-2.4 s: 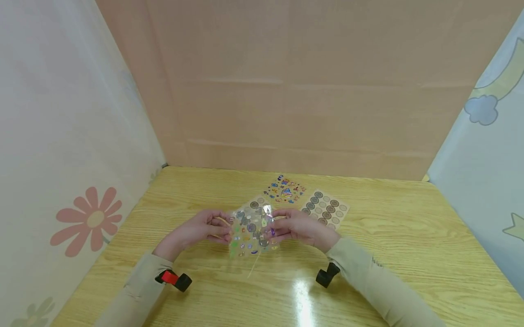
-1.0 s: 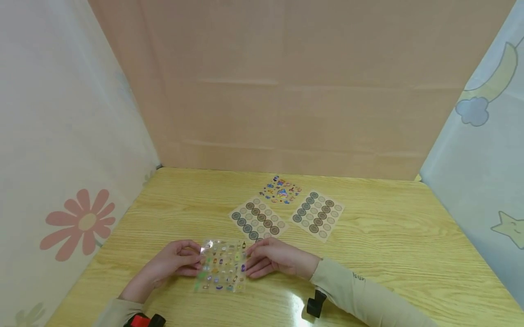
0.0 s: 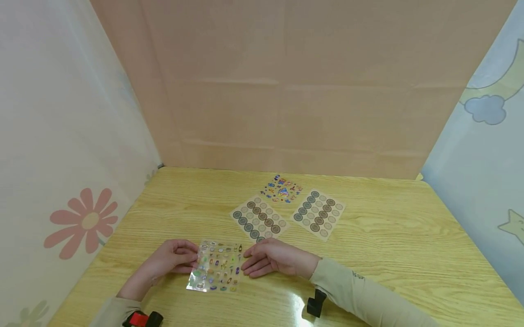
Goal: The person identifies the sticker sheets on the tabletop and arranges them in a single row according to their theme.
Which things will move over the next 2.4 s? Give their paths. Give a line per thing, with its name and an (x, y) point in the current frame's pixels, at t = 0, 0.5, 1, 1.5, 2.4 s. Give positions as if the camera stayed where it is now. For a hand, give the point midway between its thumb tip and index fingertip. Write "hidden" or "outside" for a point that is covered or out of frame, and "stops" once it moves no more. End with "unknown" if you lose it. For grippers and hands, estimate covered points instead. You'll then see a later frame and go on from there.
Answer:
left hand: (200, 258) (197, 259) (196, 257) (196, 258) (214, 242)
right hand: (249, 260) (249, 259) (249, 260) (248, 258) (260, 241)

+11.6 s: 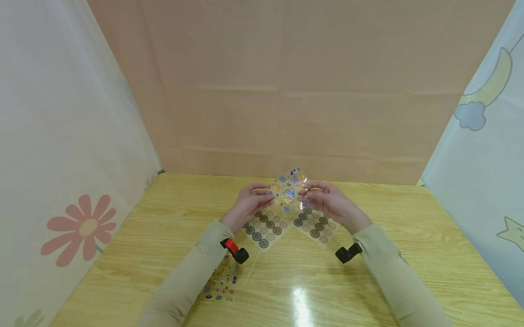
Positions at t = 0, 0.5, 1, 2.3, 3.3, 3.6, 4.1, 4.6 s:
clear sticker sheet with blue and orange cartoon stickers: (289, 192) (286, 204) (282, 235) (282, 280) (275, 281) (274, 280) (273, 275) (280, 266)
left hand: (273, 192) (268, 199) (262, 224) (263, 261) (255, 262) (255, 262) (254, 260) (262, 249)
right hand: (311, 192) (307, 205) (306, 233) (308, 279) (302, 281) (302, 280) (301, 274) (303, 271)

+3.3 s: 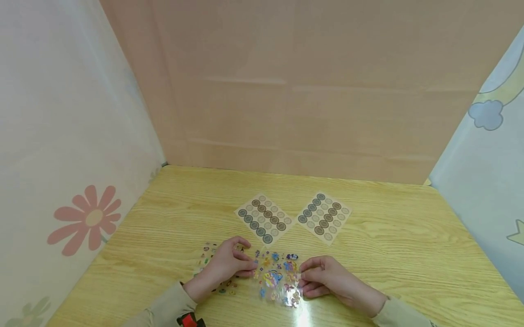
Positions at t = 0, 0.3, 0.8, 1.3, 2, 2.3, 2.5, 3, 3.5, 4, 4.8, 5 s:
clear sticker sheet with blue and orange cartoon stickers: (277, 278) (276, 277) (275, 272) (282, 264) (287, 254) (292, 255) (291, 254) (287, 270) (286, 277) (285, 283) (280, 283) (279, 283)
left hand: (257, 259) (257, 259) (256, 256) (265, 245) (270, 239) (273, 240) (273, 240) (266, 252) (265, 267) (265, 274) (261, 273) (260, 274)
right hand: (304, 279) (304, 278) (303, 272) (305, 269) (312, 258) (319, 257) (318, 256) (314, 269) (313, 272) (312, 274) stops

